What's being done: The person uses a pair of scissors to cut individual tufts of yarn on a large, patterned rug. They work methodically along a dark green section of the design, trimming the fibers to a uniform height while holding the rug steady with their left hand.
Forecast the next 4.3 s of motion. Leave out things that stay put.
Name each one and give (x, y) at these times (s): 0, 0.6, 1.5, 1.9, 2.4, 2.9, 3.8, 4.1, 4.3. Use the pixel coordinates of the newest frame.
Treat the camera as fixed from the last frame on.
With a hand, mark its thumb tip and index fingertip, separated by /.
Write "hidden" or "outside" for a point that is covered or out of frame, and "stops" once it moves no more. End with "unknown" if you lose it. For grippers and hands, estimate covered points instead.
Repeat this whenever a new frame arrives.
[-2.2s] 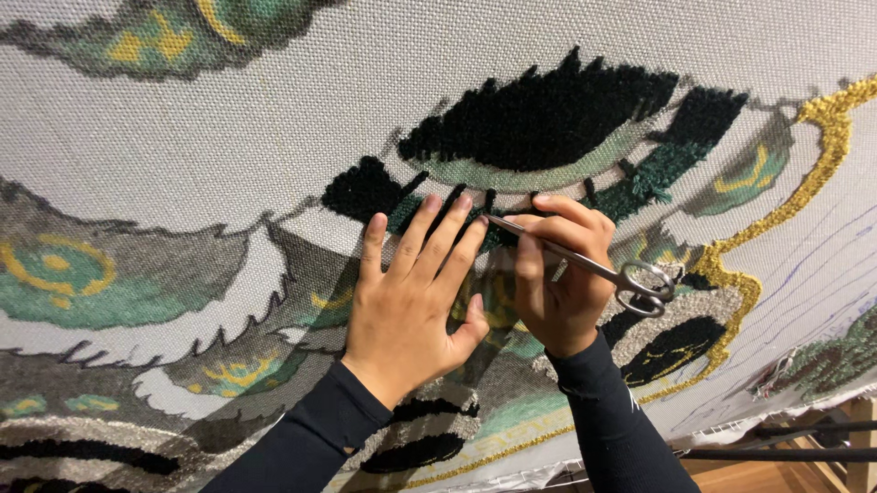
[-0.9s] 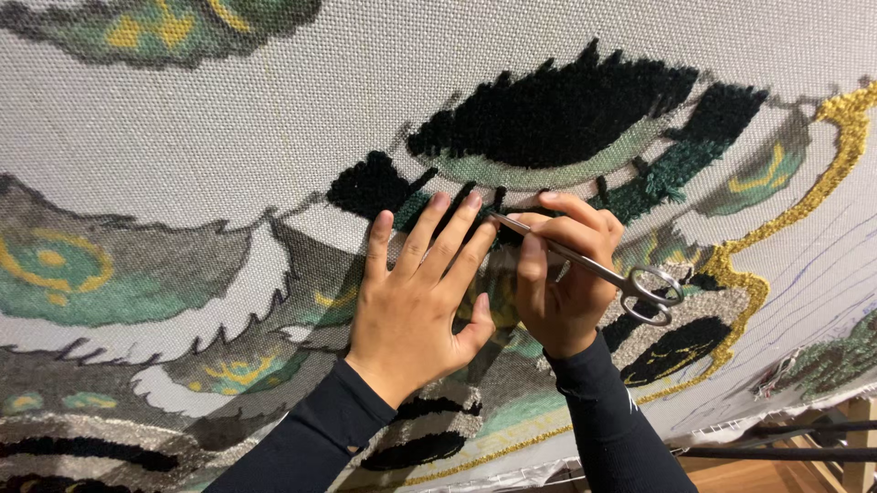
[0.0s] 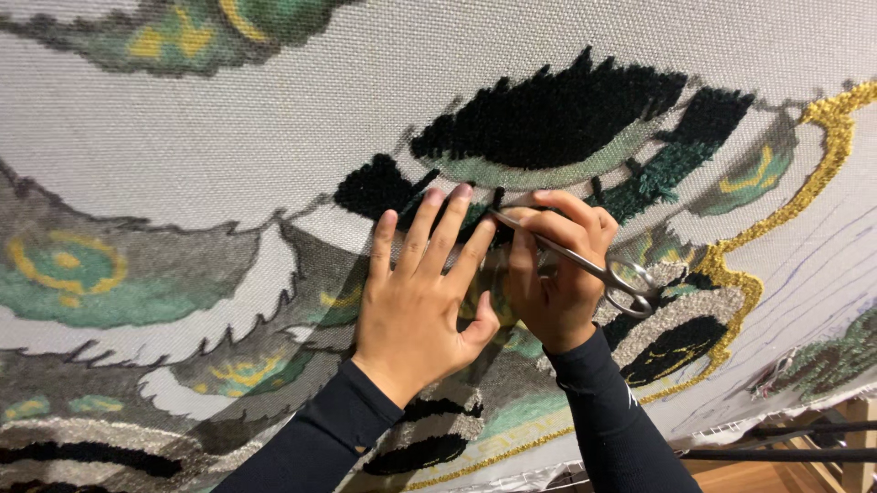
silver metal scissors: (575, 259) (584, 254) (595, 262) (584, 257) (587, 262) (582, 264) (591, 265) (583, 271) (595, 272)
right hand: (524, 228)/(525, 218) (529, 225)/(528, 214) (535, 229)/(532, 220) (527, 227)/(526, 217) (533, 236)/(536, 226) (530, 232)/(530, 224) (536, 234)/(540, 228) (532, 235)/(538, 232) (543, 238)/(550, 233)

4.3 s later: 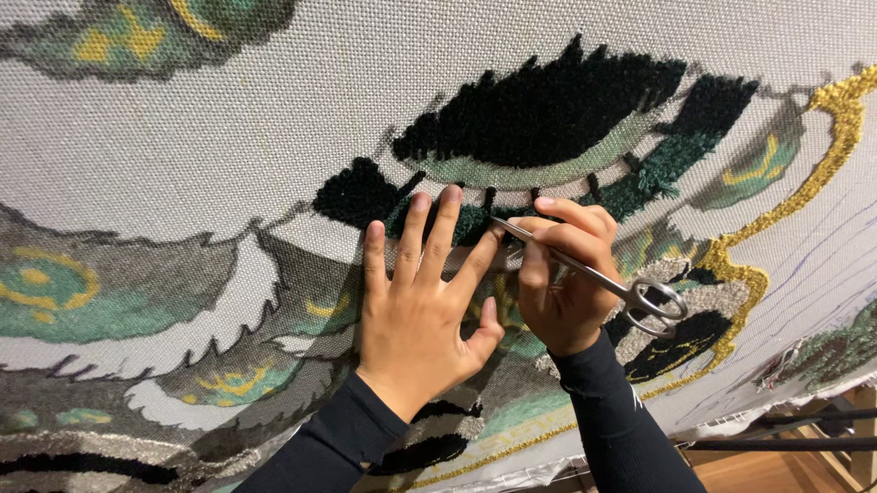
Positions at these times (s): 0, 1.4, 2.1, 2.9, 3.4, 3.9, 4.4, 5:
silver metal scissors: (591, 271) (585, 269) (565, 265) (578, 271) (557, 267) (570, 265) (584, 265) (554, 265)
right hand: (536, 236)/(543, 231) (530, 233)/(535, 231) (515, 226)/(516, 222) (521, 236)/(527, 228) (509, 233)/(507, 219) (513, 233)/(513, 220) (523, 236)/(527, 227) (504, 231)/(504, 220)

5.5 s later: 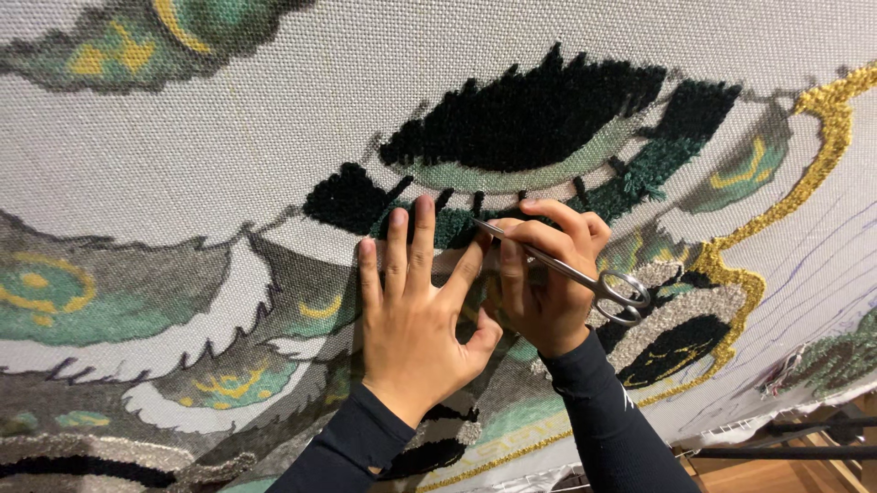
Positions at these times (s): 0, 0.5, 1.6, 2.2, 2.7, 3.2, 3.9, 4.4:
silver metal scissors: (566, 270) (569, 269) (549, 261) (556, 269) (560, 269) (569, 271) (541, 270) (559, 273)
right hand: (507, 236)/(510, 228) (514, 237)/(517, 229) (498, 235)/(501, 225) (503, 232)/(504, 226) (505, 234)/(507, 229) (513, 237)/(518, 231) (486, 238)/(489, 226) (503, 239)/(503, 229)

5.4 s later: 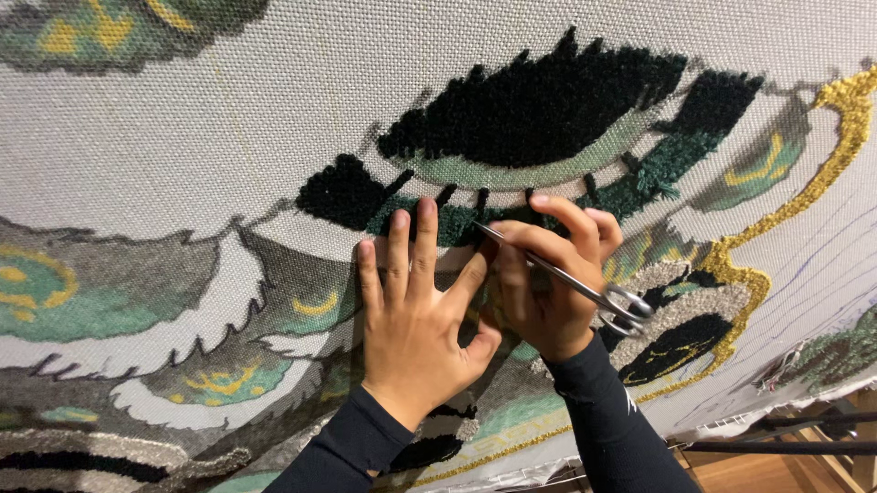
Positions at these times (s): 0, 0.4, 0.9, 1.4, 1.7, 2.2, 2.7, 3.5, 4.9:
left hand: (492, 322)/(491, 244) (496, 319)/(496, 242) (491, 317)/(487, 247) (494, 316)/(490, 244) (499, 312)/(491, 241) (494, 311)/(491, 246) (495, 318)/(488, 248) (493, 316)/(482, 255) (489, 319)/(478, 264)

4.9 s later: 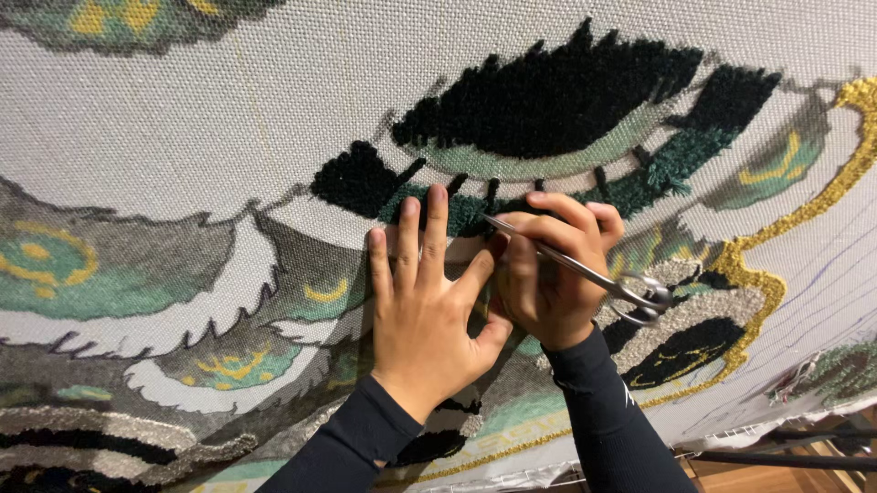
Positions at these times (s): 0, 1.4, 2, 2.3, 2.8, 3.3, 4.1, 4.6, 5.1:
silver metal scissors: (580, 267) (580, 269) (579, 270) (567, 266) (573, 269) (577, 271) (585, 275) (560, 264) (575, 266)
left hand: (498, 314)/(489, 259) (496, 316)/(497, 252) (499, 312)/(498, 246) (496, 313)/(490, 256) (500, 317)/(494, 255) (494, 316)/(490, 262) (485, 323)/(496, 242) (494, 314)/(487, 248) (493, 322)/(485, 257)
right hand: (521, 229)/(517, 223) (521, 234)/(519, 228) (519, 233)/(520, 225) (509, 232)/(510, 224) (515, 232)/(516, 225) (515, 233)/(516, 227) (520, 239)/(518, 227) (502, 227)/(505, 219) (508, 231)/(511, 222)

